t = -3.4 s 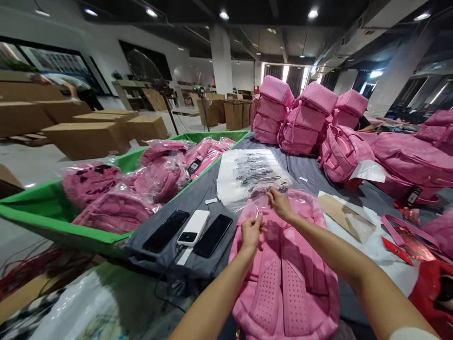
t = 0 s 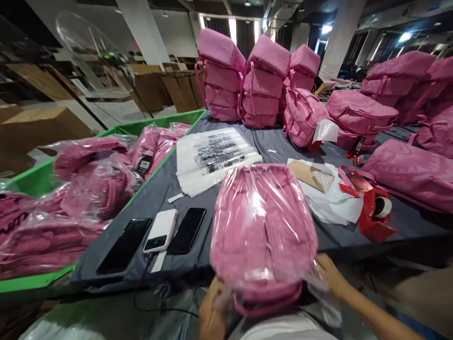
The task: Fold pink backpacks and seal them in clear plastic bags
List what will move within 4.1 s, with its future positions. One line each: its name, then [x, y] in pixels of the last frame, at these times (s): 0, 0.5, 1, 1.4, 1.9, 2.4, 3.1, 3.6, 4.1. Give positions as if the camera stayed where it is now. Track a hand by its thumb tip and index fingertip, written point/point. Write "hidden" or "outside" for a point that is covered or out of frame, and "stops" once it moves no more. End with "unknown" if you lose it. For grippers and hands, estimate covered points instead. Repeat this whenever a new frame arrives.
pink backpack: [263, 231] [259, 191] stops
clear plastic bag: [263, 238] [249, 208] [249, 208] [249, 208] [249, 208] [249, 208] [262, 198] [266, 191] [253, 215]
white tissue paper piece: hidden [301, 251] [299, 241] [300, 251] [308, 273] [320, 281] [321, 200] hidden hidden
right hand: [309, 262]/[314, 276] [322, 242]/[327, 253] [312, 261]/[301, 251] [300, 286]/[294, 271] [309, 261]/[303, 266] [327, 276]/[325, 272] [333, 190]/[320, 191] [329, 239]/[327, 236] [340, 246]/[347, 259]

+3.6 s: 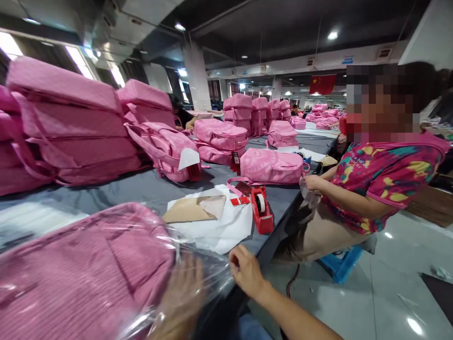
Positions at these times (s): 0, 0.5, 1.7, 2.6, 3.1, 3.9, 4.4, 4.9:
pink backpack: [81, 279] [81, 279] [81, 279] [81, 279] [79, 320] [61, 325] [47, 337] [71, 324]
clear plastic bag: [113, 283] outside [140, 311] [96, 337] [86, 338] [79, 333] [65, 339] [84, 335]
right hand: [234, 264]/[229, 265] [238, 268]/[250, 273] unknown

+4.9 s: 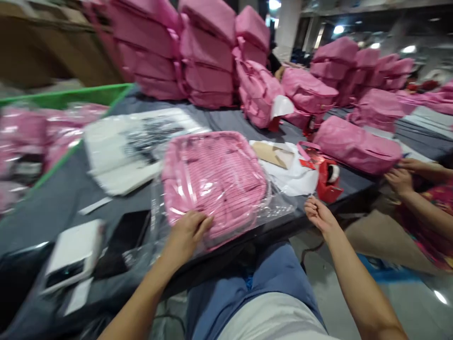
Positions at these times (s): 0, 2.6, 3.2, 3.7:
pink backpack: [214, 183] [205, 184] [225, 175] [223, 177]
clear plastic bag: [212, 193] [203, 192] [231, 179] [228, 183]
left hand: [212, 218]/[205, 232] [174, 236]/[184, 233] [183, 226]/[186, 229] [181, 228]/[187, 230]
right hand: [308, 191]/[316, 201] [310, 190]/[317, 202] [192, 229]/[198, 222] [192, 238]/[198, 226]

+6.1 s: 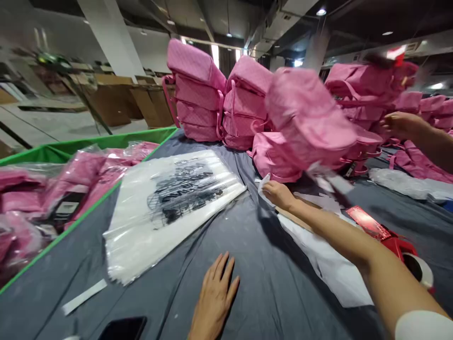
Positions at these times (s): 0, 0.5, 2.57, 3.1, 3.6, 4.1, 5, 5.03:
pink camouflage backpack: [309, 118] [280, 141] hidden outside outside outside hidden hidden
left hand: [234, 276]/[235, 257] [231, 283]/[234, 259] [185, 249]/[170, 253] [126, 289]/[95, 305] [125, 266]/[125, 274] unknown
right hand: [263, 194]/[260, 194] [266, 149]/[267, 137] unknown

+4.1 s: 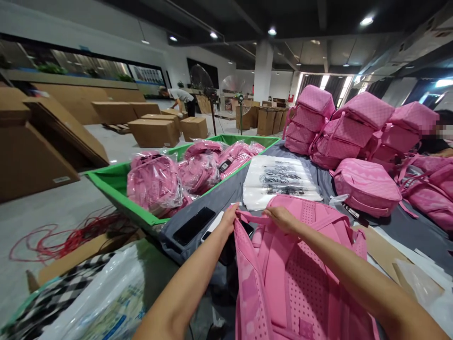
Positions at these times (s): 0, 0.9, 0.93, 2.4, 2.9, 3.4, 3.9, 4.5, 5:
pink camouflage backpack: [301, 272] [299, 290] [300, 288] [340, 256] [338, 268] [294, 290] [300, 280] [297, 327] [295, 306]
right hand: [263, 212]/[262, 216] [289, 334]/[286, 339] outside [389, 261]/[397, 271] [366, 238]/[390, 242] [314, 216]/[318, 208] [316, 220]/[319, 210] [320, 253]/[318, 240] [313, 236]/[317, 231]

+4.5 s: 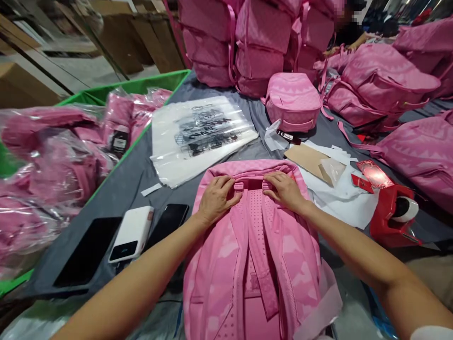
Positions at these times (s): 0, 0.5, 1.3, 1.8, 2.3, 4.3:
pink camouflage backpack: [255, 255] [253, 239] [255, 221] [258, 222] [248, 213] [262, 224]
left hand: [240, 190]/[237, 181] [244, 178]/[239, 165] [262, 183]/[259, 170] [260, 174]/[255, 160] [259, 183]/[262, 185] [259, 184]/[250, 165]
right hand: [262, 188]/[258, 178] [256, 175]/[259, 168] [274, 160]/[269, 152] [259, 162]/[255, 157] [255, 198]/[248, 188] [255, 163]/[255, 164]

